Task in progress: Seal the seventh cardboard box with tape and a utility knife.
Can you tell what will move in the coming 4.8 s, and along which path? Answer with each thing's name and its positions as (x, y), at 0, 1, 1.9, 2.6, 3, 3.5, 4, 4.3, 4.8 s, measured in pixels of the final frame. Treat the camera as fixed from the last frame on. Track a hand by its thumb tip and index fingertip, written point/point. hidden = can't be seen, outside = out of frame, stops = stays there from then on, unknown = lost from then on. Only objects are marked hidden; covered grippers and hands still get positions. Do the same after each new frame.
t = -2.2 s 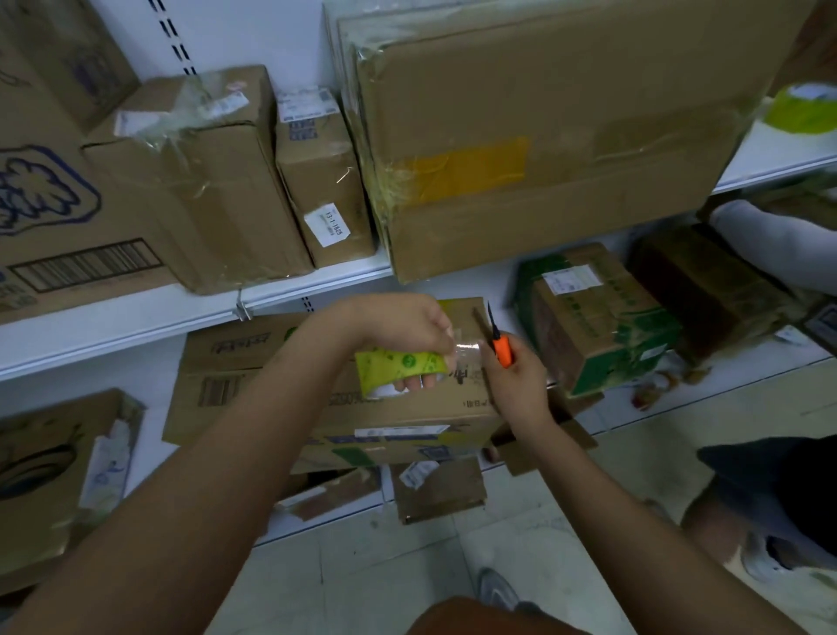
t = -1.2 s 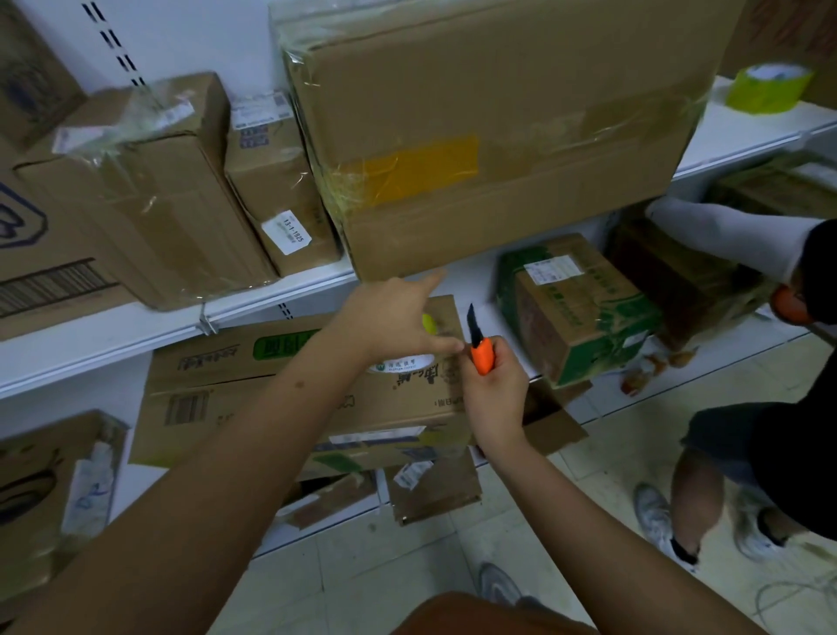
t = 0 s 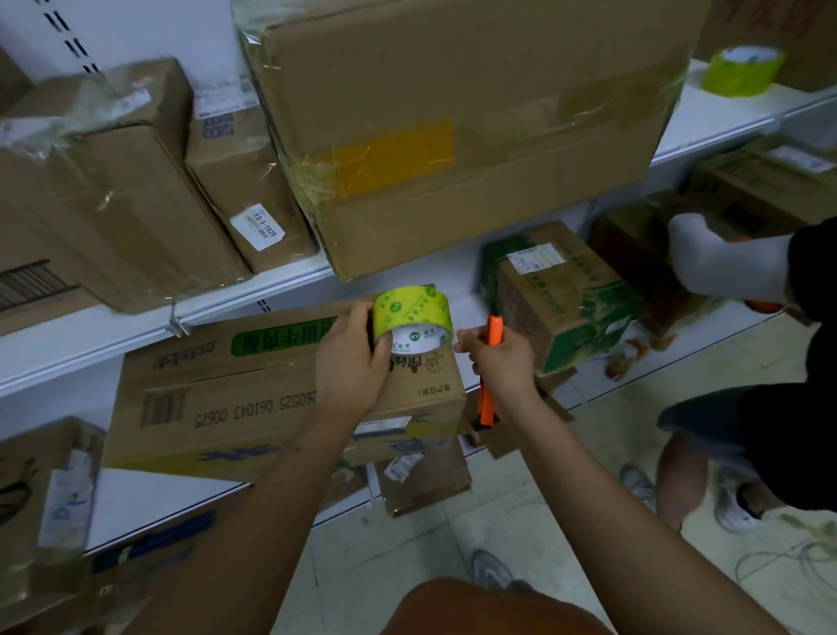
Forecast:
long cardboard box with green and yellow print: (285, 393) (282, 396) (250, 414) (247, 381) (219, 403) (210, 423) (172, 438) (190, 427) (158, 442)
yellow-green roll of clear tape: (412, 318) (421, 327) (347, 344) (351, 317) (357, 341) (254, 378) (244, 377) stops
orange utility knife: (492, 367) (470, 337) (441, 332) (437, 319) (452, 360) (432, 337) (450, 334) (406, 351) (380, 340)
left hand: (385, 327)/(379, 314) (395, 340)/(382, 331) (315, 358)/(317, 351) (329, 326)/(310, 318) (325, 357)/(316, 342) (229, 389)/(227, 348) (215, 392)/(218, 353) (210, 383)/(215, 346) (210, 387)/(216, 348)
right hand: (463, 332)/(463, 342) (463, 341)/(463, 352) (421, 324)/(444, 342) (393, 308)/(430, 311) (405, 318)/(439, 320) (392, 331)/(436, 332) (437, 334)/(443, 337) (419, 316)/(410, 354) (366, 319)/(377, 358)

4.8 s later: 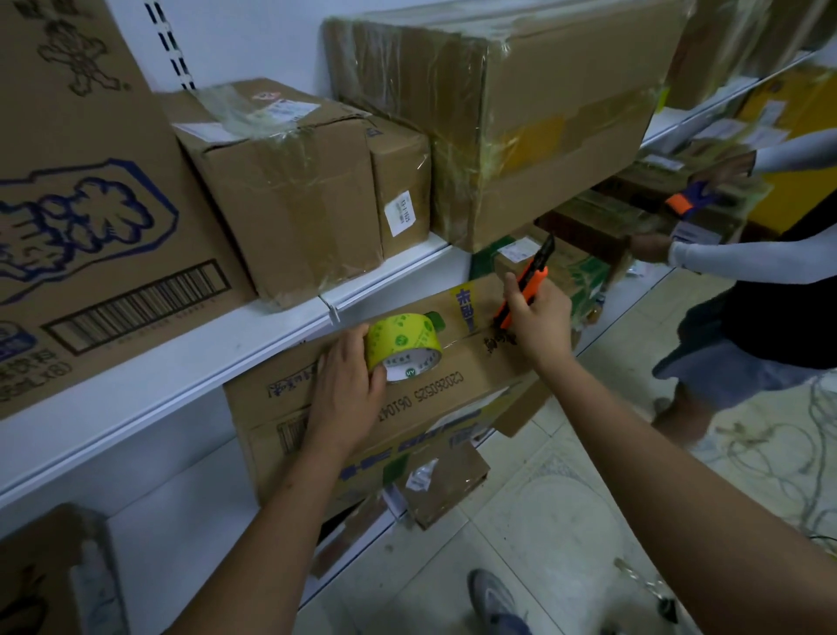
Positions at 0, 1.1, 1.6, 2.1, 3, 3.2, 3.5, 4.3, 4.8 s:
long cardboard box with green and yellow print: (392, 399) (401, 391) (399, 392) (408, 398) (397, 401) (399, 401) (405, 391) (428, 363) (350, 410)
yellow-green roll of clear tape: (403, 346) (363, 347) (272, 392) (200, 453) (220, 458) (222, 464) (284, 457) (321, 465) (354, 503)
orange utility knife: (526, 288) (480, 288) (476, 277) (503, 301) (371, 377) (333, 424) (396, 370) (471, 338) (444, 337)
left hand: (377, 364)/(368, 330) (336, 359)/(327, 332) (227, 439)/(243, 368) (144, 476)/(203, 403) (226, 460)/(201, 405) (217, 460)/(191, 410) (288, 459)/(254, 403) (339, 418)/(295, 361) (341, 443)/(286, 431)
right hand: (513, 273)/(519, 306) (453, 309)/(468, 339) (449, 304)/(461, 332) (469, 324)/(480, 358) (379, 380)/(385, 344) (327, 403)/(328, 364) (369, 367)/(367, 343) (447, 307)/(494, 281) (384, 329)/(376, 350)

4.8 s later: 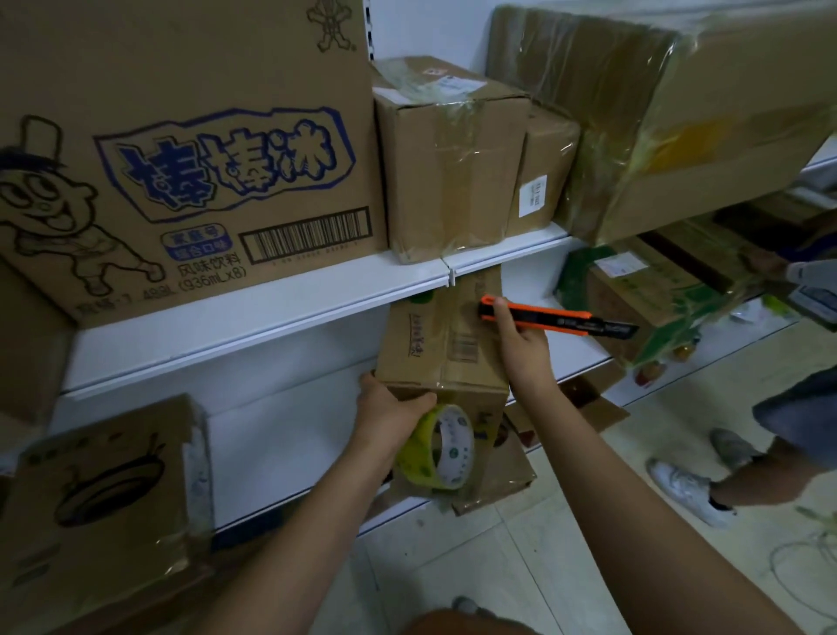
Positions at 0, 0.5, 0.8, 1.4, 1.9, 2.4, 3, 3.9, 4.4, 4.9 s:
long cardboard box with green and yellow print: (445, 367) (447, 369) (457, 375) (466, 390) (466, 391) (466, 391) (466, 391) (470, 397) (457, 386) (455, 393)
yellow-green roll of clear tape: (435, 446) (476, 450) (475, 449) (470, 474) (468, 481) (470, 480) (465, 472) (460, 493) (448, 503) (351, 458)
orange utility knife: (552, 318) (523, 360) (529, 358) (519, 345) (538, 410) (515, 437) (548, 444) (520, 375) (432, 385) (418, 318)
left hand: (436, 391)/(386, 371) (460, 407)/(394, 407) (482, 397)/(461, 410) (478, 417)/(471, 433) (476, 437)/(469, 439) (471, 437)/(470, 440) (465, 427)/(465, 430) (465, 449)/(459, 462) (445, 455)/(445, 469) (329, 411)/(337, 417)
right hand: (496, 298)/(483, 316) (478, 339)/(485, 340) (482, 339)/(488, 316) (484, 343)/(490, 357) (549, 445)/(528, 387) (522, 441)/(490, 405) (559, 448)/(527, 409) (523, 397)/(514, 342) (449, 409)/(453, 371) (439, 328)/(432, 299)

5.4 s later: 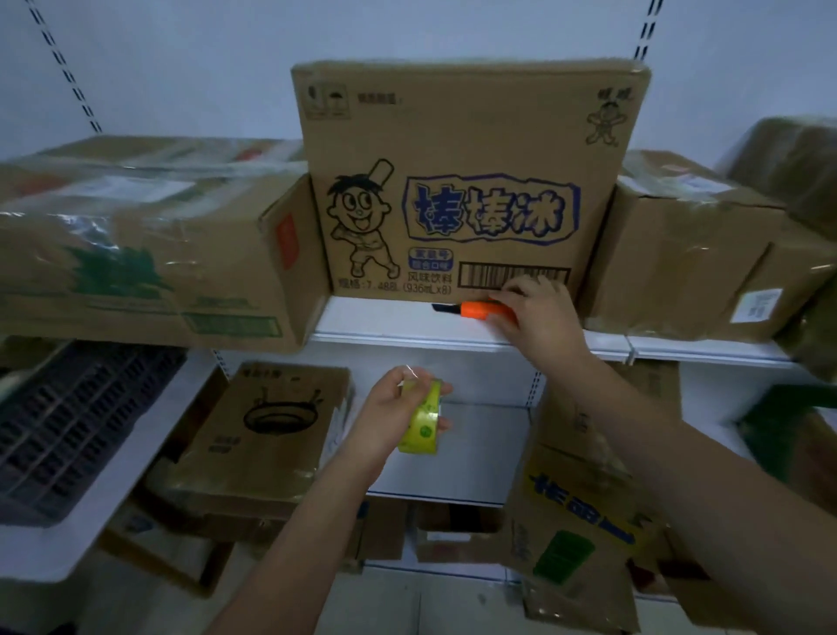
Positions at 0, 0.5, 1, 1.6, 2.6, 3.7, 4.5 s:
long cardboard box with green and yellow print: (595, 478) (595, 478) (595, 478) (595, 478) (595, 478) (621, 473) (542, 460)
yellow-green roll of clear tape: (421, 416) (398, 397) (389, 396) (390, 386) (388, 370) stops
orange utility knife: (481, 310) (503, 311) stops
left hand: (430, 379)/(431, 380) (403, 360)/(409, 358) (394, 356)/(394, 362) (394, 350)/(392, 357) (353, 389)/(358, 391) (659, 552)/(654, 476) (516, 428)/(497, 398)
right hand: (493, 312)/(495, 294) (398, 336)/(397, 337) (387, 327)/(385, 329) (381, 322)/(400, 296) (575, 377)/(568, 362) (709, 491)/(704, 462) (606, 436)/(610, 406)

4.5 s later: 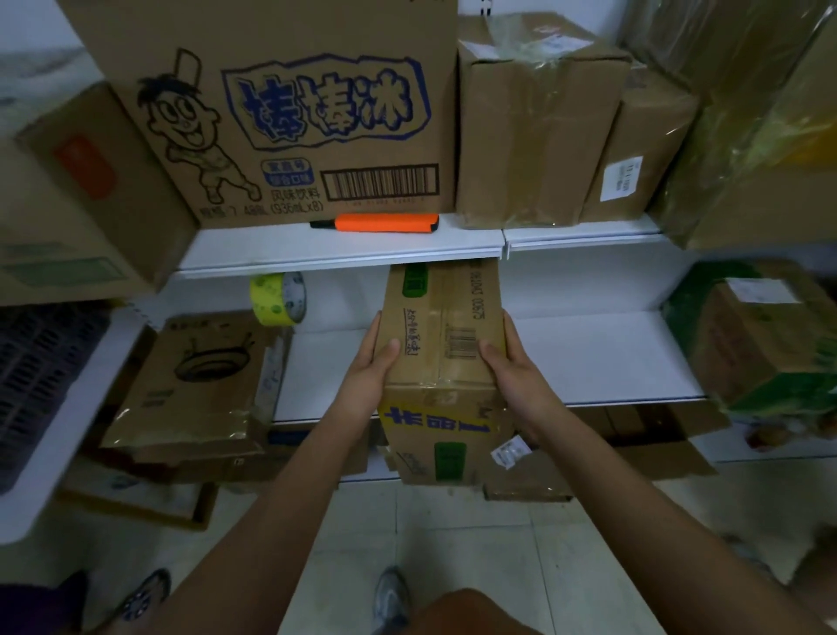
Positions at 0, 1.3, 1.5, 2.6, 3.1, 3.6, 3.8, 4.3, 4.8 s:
yellow-green roll of clear tape: (277, 299) (258, 319) (214, 328) (308, 382) (328, 387) (358, 392) (355, 391) (366, 395) (363, 400)
left hand: (398, 339)/(385, 313) (247, 272)/(240, 283) (213, 274)/(219, 286) (329, 383)/(346, 341) (348, 385)/(370, 334) (377, 395)/(394, 348) (370, 393)/(390, 346) (383, 392)/(404, 344) (385, 395)/(394, 336)
right hand: (481, 334)/(490, 305) (290, 273)/(275, 240) (277, 274)/(271, 242) (549, 373)/(555, 395) (523, 385)/(519, 397) (522, 384)/(562, 361) (546, 401)/(554, 396) (531, 380)/(532, 376) (396, 374)/(419, 337)

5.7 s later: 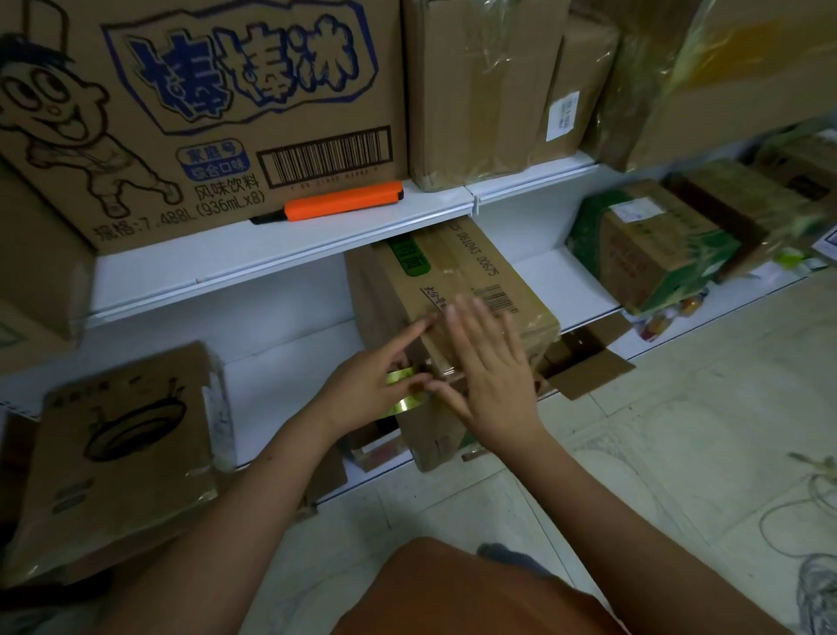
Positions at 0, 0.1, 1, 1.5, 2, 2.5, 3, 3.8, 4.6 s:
long cardboard box with green and yellow print: (447, 327) (449, 331) (431, 354) (449, 338) (451, 288) (434, 283) (444, 275) (445, 288) (445, 288)
yellow-green roll of clear tape: (403, 390) (407, 390) (399, 412) (438, 411) (553, 376) (539, 318) (509, 315) (473, 330) (377, 327)
orange utility knife: (336, 202) (336, 202) (316, 210) (596, 312) (610, 229) (556, 241) (554, 216) (616, 341) (325, 207)
left hand: (432, 377)/(433, 311) (435, 367)/(438, 307) (419, 372)/(411, 345) (466, 383)/(436, 344) (550, 369)/(528, 347) (544, 303)/(517, 285) (514, 279)/(513, 284) (489, 300)/(486, 300) (359, 287)/(365, 287)
right hand: (430, 368)/(460, 304) (429, 364)/(450, 308) (348, 215)/(350, 192) (561, 308)/(551, 332) (590, 233)/(578, 245) (551, 266)/(561, 238) (556, 234)/(562, 204) (628, 353)/(617, 321) (350, 211)/(332, 185)

